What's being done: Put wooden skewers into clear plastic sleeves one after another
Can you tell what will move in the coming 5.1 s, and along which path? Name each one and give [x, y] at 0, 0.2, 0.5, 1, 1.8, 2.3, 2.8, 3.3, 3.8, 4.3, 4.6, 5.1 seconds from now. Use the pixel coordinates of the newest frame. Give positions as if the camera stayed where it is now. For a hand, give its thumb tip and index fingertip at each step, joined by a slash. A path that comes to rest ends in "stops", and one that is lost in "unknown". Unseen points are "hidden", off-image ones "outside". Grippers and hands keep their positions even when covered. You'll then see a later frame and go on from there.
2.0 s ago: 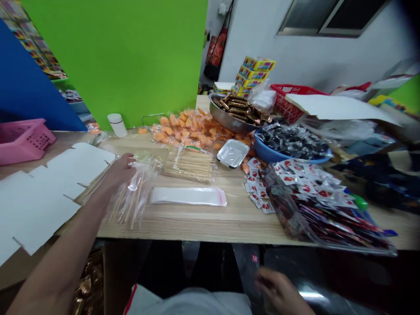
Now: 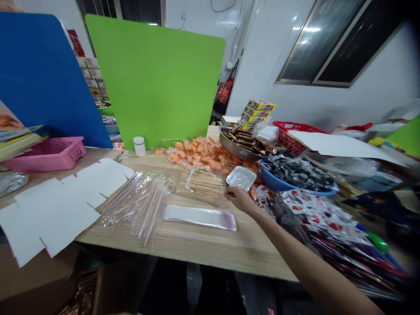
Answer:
small bunch of wooden skewers: [215, 189] [217, 203] [215, 221] [232, 230] [211, 215] [209, 215] [233, 210] [223, 236] hidden hidden hidden hidden
clear plastic sleeve: [199, 217] [199, 217] [199, 217] [199, 217] [196, 215] [200, 217] [218, 215] [216, 244] [207, 270] [207, 274] [211, 282] [208, 288]
right hand: [226, 196]/[224, 200] [230, 209]/[232, 216] [232, 233]/[236, 242] [246, 232]/[251, 239] [226, 216]/[223, 215] [224, 217]/[225, 222] [250, 218]/[255, 225] [235, 224]/[233, 224] [221, 234]/[215, 219] [230, 240]/[232, 243] [231, 251]/[227, 251] [248, 281]/[243, 284]

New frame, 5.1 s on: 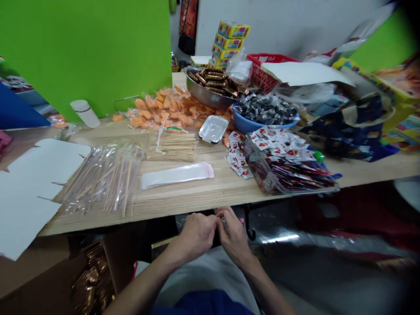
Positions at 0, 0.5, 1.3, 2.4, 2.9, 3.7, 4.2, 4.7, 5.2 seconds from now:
small bunch of wooden skewers: hidden hidden [179, 239] [184, 245] [189, 254] [118, 220] [124, 197] [110, 184] [110, 184]
clear plastic sleeve: [184, 236] [182, 241] [183, 236] [189, 241] [195, 248] [124, 218] [126, 193] [117, 186] [117, 186]
left hand: [215, 227]/[217, 236] [197, 201]/[200, 207] [192, 196]/[193, 191] [191, 199]/[194, 192] [185, 203]/[189, 203] [136, 177]/[135, 168] [137, 164]/[135, 154] [170, 181]/[173, 178] [171, 184]/[175, 184]

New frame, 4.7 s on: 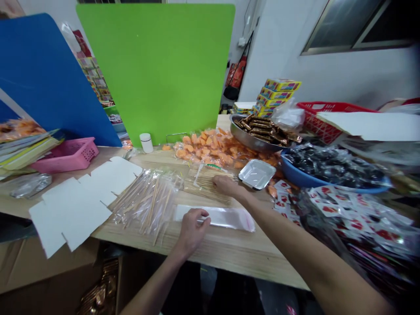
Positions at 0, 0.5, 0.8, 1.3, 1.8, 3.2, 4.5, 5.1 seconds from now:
small bunch of wooden skewers: hidden hidden [221, 189] [224, 230] [219, 232] hidden [263, 239] [216, 224]
clear plastic sleeve: hidden hidden hidden [215, 219] [215, 219] [215, 219] [209, 222] [205, 225]
clear tray of sachets and dark packets: [364, 243] [364, 243] [364, 243] [364, 243] [364, 243] [391, 246] [404, 266] [404, 266]
left hand: [207, 219]/[210, 217] [209, 224]/[213, 225] [220, 218]/[221, 221] [221, 217]/[222, 225] [227, 229]/[229, 236] [213, 228]/[222, 213] [259, 293]/[255, 254] [264, 297]/[258, 272]
right hand: [218, 185]/[215, 186] [218, 183]/[214, 184] [237, 193]/[237, 200] [242, 242]/[240, 250] [240, 242]/[239, 243] [300, 243]/[304, 227] [285, 244]/[294, 253] [236, 228]/[234, 230]

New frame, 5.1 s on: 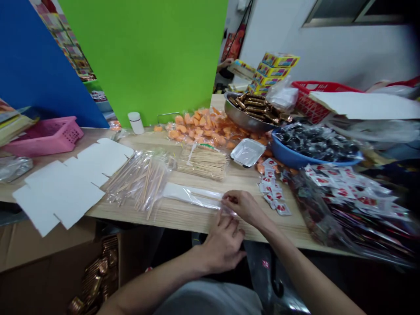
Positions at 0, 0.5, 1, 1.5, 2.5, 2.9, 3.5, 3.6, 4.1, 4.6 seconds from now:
small bunch of wooden skewers: [207, 198] [209, 195] [237, 198] [235, 214] [211, 247] [200, 263] [202, 280] [197, 276] [211, 260] [212, 272]
clear plastic sleeve: [197, 199] [201, 199] [221, 201] [222, 222] [213, 251] [207, 261] [211, 280] [207, 276] [219, 260] [221, 270]
left hand: [246, 251]/[242, 234] [177, 193]/[179, 196] [179, 185]/[180, 185] [222, 220]/[218, 232] [229, 221]/[233, 223] [229, 225]/[240, 230] [239, 256]/[249, 266] [237, 243]/[245, 250] [235, 220]/[237, 220] [221, 227]/[222, 228]
right hand: [225, 200]/[223, 202] [224, 199]/[224, 205] [254, 204]/[257, 211] [254, 196]/[246, 194] [237, 214]/[238, 218] [237, 219]/[232, 220] [257, 258]/[257, 266] [249, 278]/[250, 288] [248, 235]/[244, 230] [230, 228]/[228, 230]

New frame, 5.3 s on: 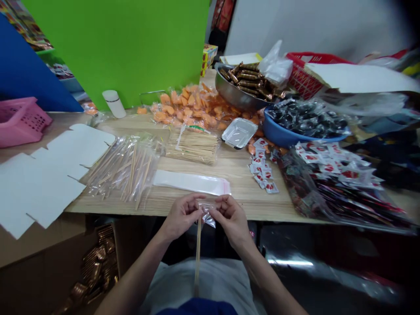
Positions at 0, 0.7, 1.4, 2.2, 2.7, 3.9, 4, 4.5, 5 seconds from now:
small bunch of wooden skewers: [198, 252] [137, 191] [131, 176] stops
clear plastic sleeve: [205, 248] [142, 186] [138, 178] stops
small bunch of wooden skewers: hidden hidden [196, 146] [238, 193] [229, 188] [229, 183] [228, 190] [228, 197] [211, 207]
clear plastic sleeve: hidden [194, 184] [194, 184] [194, 184] [194, 183] [212, 188] [216, 194] [212, 208] [209, 216]
left hand: [208, 212]/[209, 199] [152, 160]/[152, 149] [201, 180]/[202, 184] [244, 226]/[239, 215] [237, 222]/[230, 200] [170, 176]/[171, 179] [184, 173]/[180, 169] [220, 203]/[218, 215] [221, 202]/[214, 214]
right hand: [209, 210]/[216, 203] [199, 153]/[197, 154] [212, 148]/[209, 152] [256, 201]/[262, 208] [250, 191]/[257, 197] [245, 188]/[250, 194] [246, 193]/[252, 199] [249, 177]/[238, 169] [231, 200]/[230, 185]

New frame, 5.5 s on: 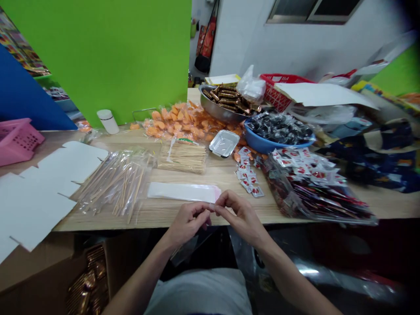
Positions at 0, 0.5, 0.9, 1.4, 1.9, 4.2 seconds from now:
small bunch of wooden skewers: hidden hidden hidden [192, 249] [200, 257] [112, 189]
clear plastic sleeve: [188, 245] [201, 249] [211, 252] [199, 244] [207, 253] [121, 189]
left hand: [211, 213]/[217, 213] [214, 221]/[222, 227] [219, 231]/[224, 243] [204, 202]/[203, 205] [204, 213]/[204, 210] [132, 164]/[130, 152]
right hand: [216, 206]/[219, 210] [220, 213]/[215, 219] [230, 231]/[229, 238] [244, 252]/[243, 259] [207, 213]/[211, 218] [190, 162]/[187, 161]

